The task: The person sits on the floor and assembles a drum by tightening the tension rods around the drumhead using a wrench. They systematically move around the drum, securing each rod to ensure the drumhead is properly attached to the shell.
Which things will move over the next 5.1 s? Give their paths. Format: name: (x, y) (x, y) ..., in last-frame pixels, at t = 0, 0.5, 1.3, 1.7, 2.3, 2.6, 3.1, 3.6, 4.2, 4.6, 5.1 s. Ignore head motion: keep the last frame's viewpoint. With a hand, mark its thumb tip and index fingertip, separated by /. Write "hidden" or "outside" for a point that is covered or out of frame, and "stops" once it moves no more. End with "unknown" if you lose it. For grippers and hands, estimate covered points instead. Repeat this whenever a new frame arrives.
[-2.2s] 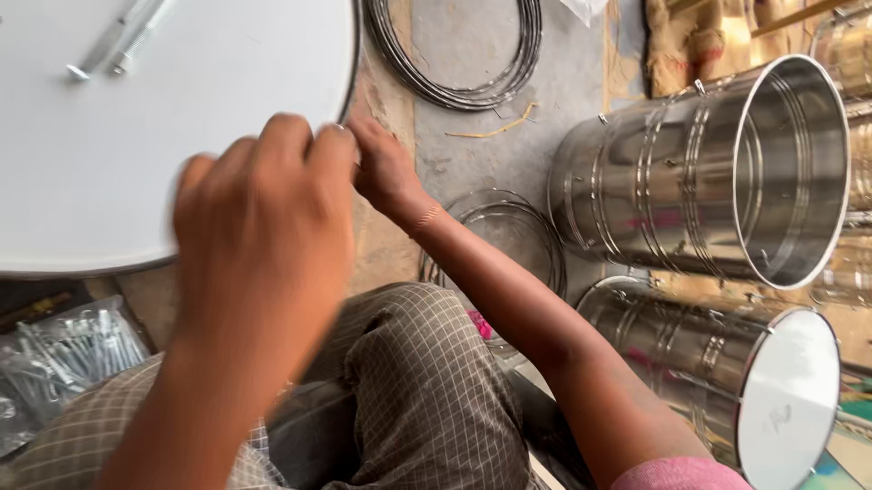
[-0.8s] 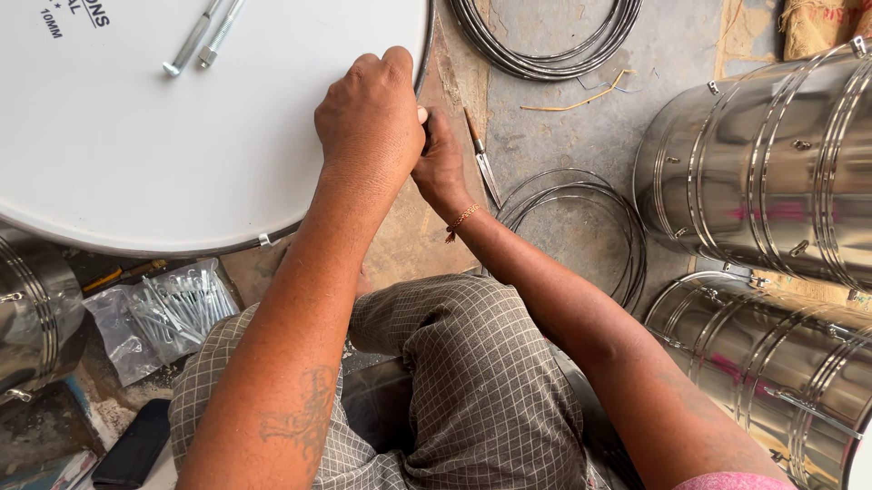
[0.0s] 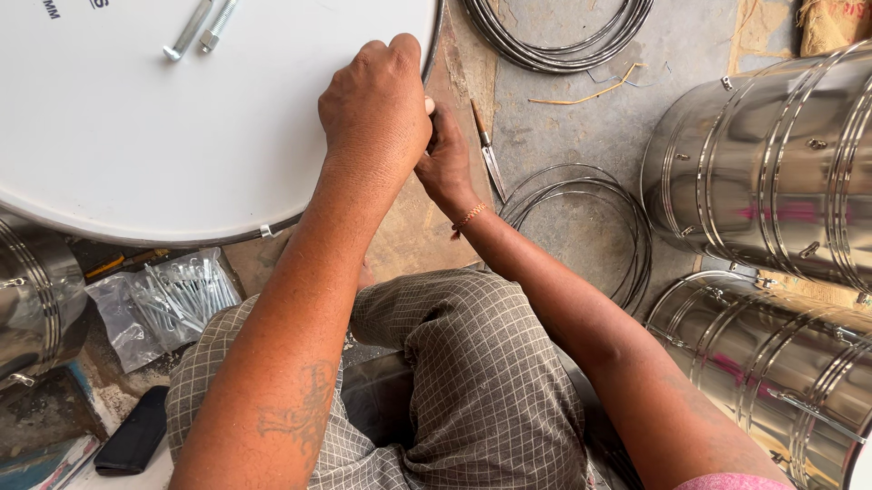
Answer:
steel drum with white printed drumhead: (184, 24) (181, 27) (176, 25) (168, 20) (191, 86) (166, 95) (229, 50) (239, 43) (277, 1) (301, 3) (246, 54)
long silver hex bolt: (192, 24) (192, 24) (192, 24) (192, 24) (192, 24) (192, 24) (192, 24) (192, 24) (239, 96) (358, 247) (410, 126)
left hand: (427, 101)/(401, 78) (426, 99)/(398, 76) (420, 103)/(395, 78) (418, 107)/(393, 77) (430, 96)/(403, 64) (425, 90)/(400, 83) (431, 65)/(428, 67) (379, 42)/(378, 43) (58, 82)/(35, 87) (91, 80)/(79, 85) (202, 217)/(213, 220)
right hand: (392, 137)/(414, 105) (394, 133)/(413, 102) (442, 116)/(458, 92) (442, 123)/(458, 104) (408, 134)/(419, 109) (411, 125)/(417, 106) (428, 113)/(427, 102) (468, 162)/(479, 145) (349, 46)/outside (426, 186)/(434, 177) (451, 92)/(468, 88)

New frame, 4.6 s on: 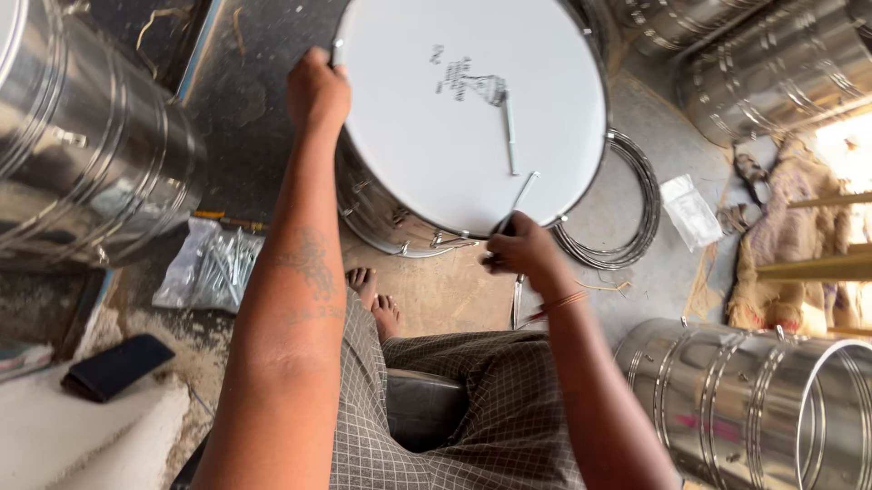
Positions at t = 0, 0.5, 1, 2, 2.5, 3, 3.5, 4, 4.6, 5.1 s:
steel drum with white printed drumhead: (471, 109) (441, 109) (440, 91) (438, 110) stops
long silver hex bolt: (518, 201) (560, 168) (437, 139) hidden hidden hidden hidden hidden hidden hidden
silver hooked tension rod with nut: (510, 133) (510, 133) (510, 133) (472, 131) (439, 106) (439, 86) (443, 83) (443, 80) (457, 86) (466, 99)
left hand: (339, 68)/(326, 65) (343, 170)/(338, 178) (306, 131)/(290, 143) (405, 159)/(394, 150) (450, 126)/(444, 122) (448, 115)/(440, 112) (450, 111)/(443, 110) (447, 108)/(440, 108) (462, 123)/(452, 117) (467, 126)/(456, 123)
right hand: (494, 233)/(499, 232) (532, 192)/(540, 196) (426, 137)/(423, 127) (492, 152)/(488, 135) (518, 134)/(533, 115) (473, 175)/(462, 143) (476, 167)/(462, 137) (475, 165)/(465, 132) (447, 157)/(457, 143) (439, 164)/(461, 159)

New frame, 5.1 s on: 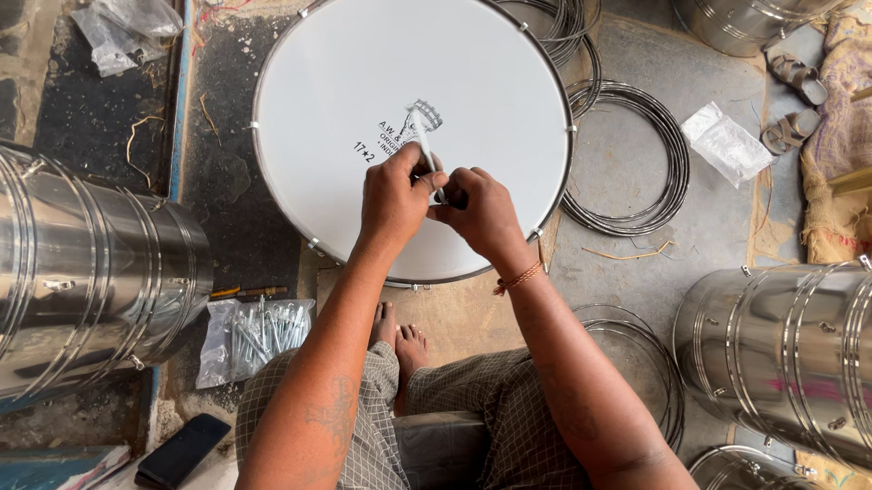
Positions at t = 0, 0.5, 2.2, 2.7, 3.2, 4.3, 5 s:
steel drum with white printed drumhead: (413, 136) (413, 136) (413, 136) (413, 136) (413, 136) (382, 101) (370, 82)
silver hooked tension rod with nut: (428, 157) (417, 150) hidden (539, 177) (520, 238) (505, 213) (478, 211)
right hand: (430, 213)/(452, 198) (428, 207)/(439, 199) (401, 208)/(407, 197) (518, 179)/(517, 187) (518, 222)/(514, 228) (499, 214)/(511, 213) (465, 229)/(467, 222)

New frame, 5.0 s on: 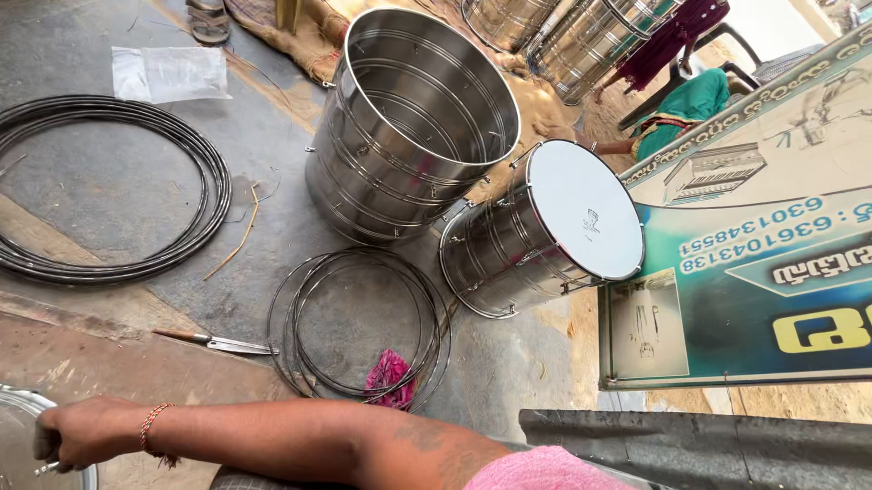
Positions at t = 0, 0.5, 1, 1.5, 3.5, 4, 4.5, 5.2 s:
right hand: (39, 474)/(36, 457) outside outside outside (32, 427)/(11, 402) unknown

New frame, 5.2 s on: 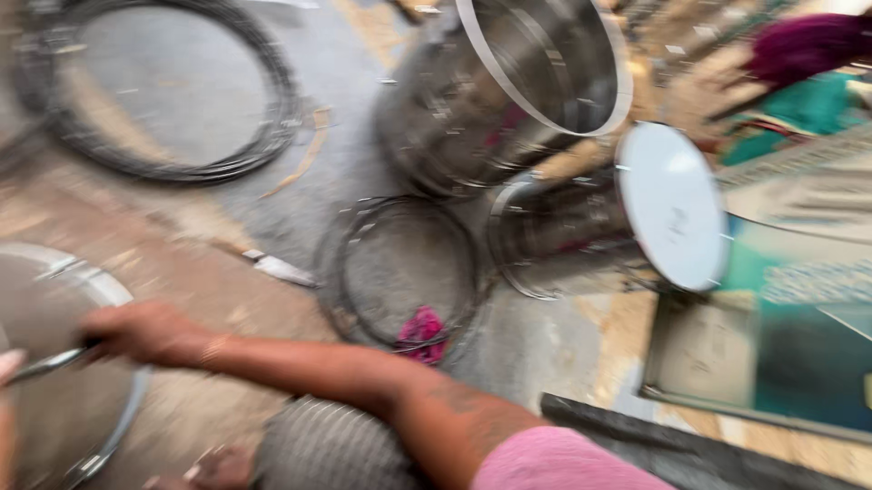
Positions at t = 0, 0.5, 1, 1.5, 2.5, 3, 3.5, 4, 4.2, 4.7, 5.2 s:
steel drum with white printed drumhead: (48, 367) outside outside outside outside outside outside outside outside outside outside
silver hooked tension rod with nut: (48, 363) (62, 401) (64, 393) (63, 406) hidden hidden hidden hidden hidden hidden hidden
left hand: (92, 333)/(44, 367) (36, 386)/outside (42, 384)/outside (42, 384)/outside (52, 379)/(3, 405) (62, 375)/(16, 403) (64, 372)/(22, 395) (65, 371)/(25, 392) (61, 367)/(18, 387) (64, 365)/(25, 381) (104, 382)/(62, 391)
right hand: (98, 353)/(89, 348) (109, 381)/(101, 357) (112, 370)/(105, 360) (130, 343)/(129, 324) (160, 320)/(158, 302) (130, 365)/(131, 344) (133, 363)/(122, 344) (134, 349)/(137, 340) (137, 351)/(130, 340) (127, 344)/(128, 334) (158, 370)/(144, 358)

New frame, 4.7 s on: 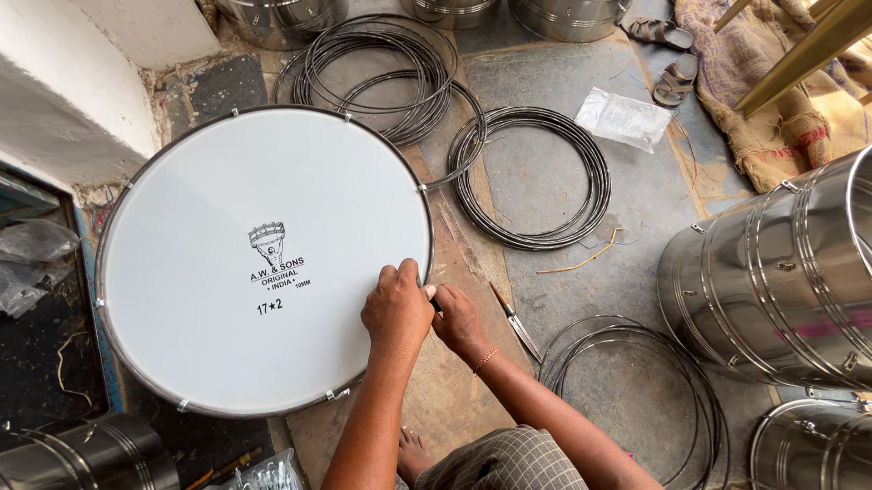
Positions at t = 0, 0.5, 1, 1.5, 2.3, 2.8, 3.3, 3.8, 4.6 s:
steel drum with white printed drumhead: (266, 261) (276, 270) (264, 298) (319, 347) (340, 344) stops
small steel wrench: hidden hidden hidden hidden hidden (497, 393) (483, 485) (441, 469) (447, 365)
left hand: (432, 290)/(412, 285) (437, 312)/(415, 303) (430, 299)/(428, 294) (436, 305)/(421, 296) (439, 404)/(423, 401) (391, 390)/(387, 384) (454, 456)/(458, 436) (423, 424)/(434, 417) (425, 344)/(423, 336)
right hand: (428, 305)/(434, 300) (427, 333)/(428, 320) (439, 322)/(439, 309) (486, 431)/(476, 412) outside (478, 462)/(467, 453) outside/(471, 486) outside (467, 403)/(456, 374)

